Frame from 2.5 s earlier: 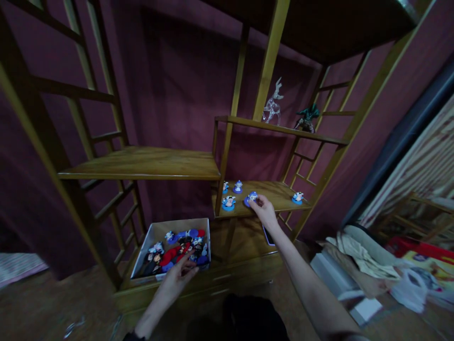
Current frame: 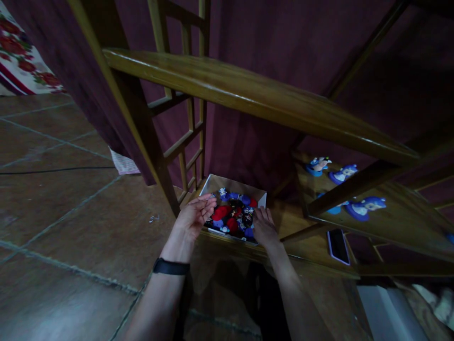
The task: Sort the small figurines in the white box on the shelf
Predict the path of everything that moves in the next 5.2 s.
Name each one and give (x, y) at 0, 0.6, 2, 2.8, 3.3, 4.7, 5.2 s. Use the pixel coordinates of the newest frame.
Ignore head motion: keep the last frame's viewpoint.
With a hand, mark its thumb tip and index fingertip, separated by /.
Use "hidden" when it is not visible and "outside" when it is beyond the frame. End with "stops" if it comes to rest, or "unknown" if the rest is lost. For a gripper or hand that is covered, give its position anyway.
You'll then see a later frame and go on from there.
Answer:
small white and grey figurine: hidden (251, 214) (259, 206) (265, 202) hidden hidden hidden
left hand: (209, 202)/(210, 196) (207, 200)/(208, 196) (212, 203)/(215, 193) (244, 201)/(247, 193) (250, 205)/(251, 199) (258, 211)/(257, 207) (259, 210)/(258, 207)
right hand: (256, 225)/(250, 218) (248, 217)/(251, 213) (263, 201)/(261, 204) (264, 203)/(264, 202) unknown

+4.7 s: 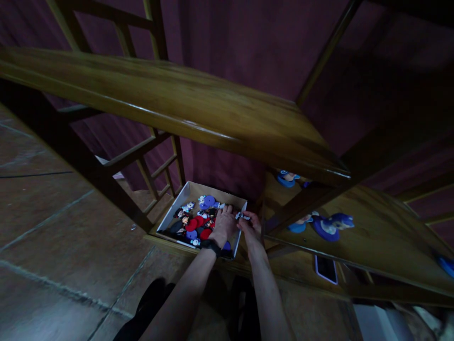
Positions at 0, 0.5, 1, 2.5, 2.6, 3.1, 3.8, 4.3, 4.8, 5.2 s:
small white and grey figurine: hidden hidden (244, 215) (241, 217) (241, 217) (243, 216) (230, 219) (227, 222) (220, 217) (185, 205)
round blue figurine base: hidden hidden hidden hidden hidden (233, 213) (219, 219) (217, 222) (215, 225) (185, 215)
left hand: (237, 222)/(238, 217) (239, 221)/(239, 217) (229, 211)/(230, 208) (232, 221)/(235, 221) (232, 220)/(235, 219) (235, 214)/(238, 210) (219, 217)/(221, 219) (220, 221)/(221, 227) (219, 222)/(217, 228) (183, 208)/(184, 209)

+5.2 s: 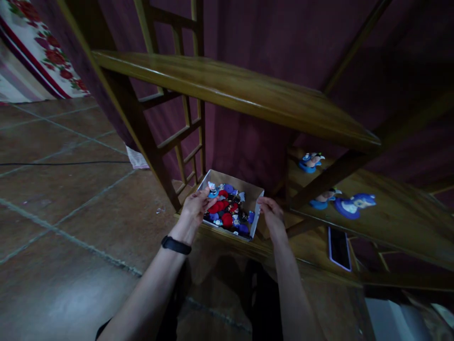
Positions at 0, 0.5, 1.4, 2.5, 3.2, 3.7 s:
small white and grey figurine: (211, 187) (206, 184) (208, 187) (242, 203) (238, 206) (237, 202)
round blue figurine base: (211, 195) (209, 192) (212, 194) (237, 208) (234, 213) (237, 210)
left hand: (209, 189)/(210, 190) (206, 189)/(207, 187) (209, 192)/(209, 190) (236, 205)/(235, 203) stops
right hand: (262, 202)/(258, 198) (223, 226)/(218, 229) (226, 219)/(224, 210) (241, 209)/(240, 203) (237, 211)/(236, 208) (244, 206)/(241, 203)

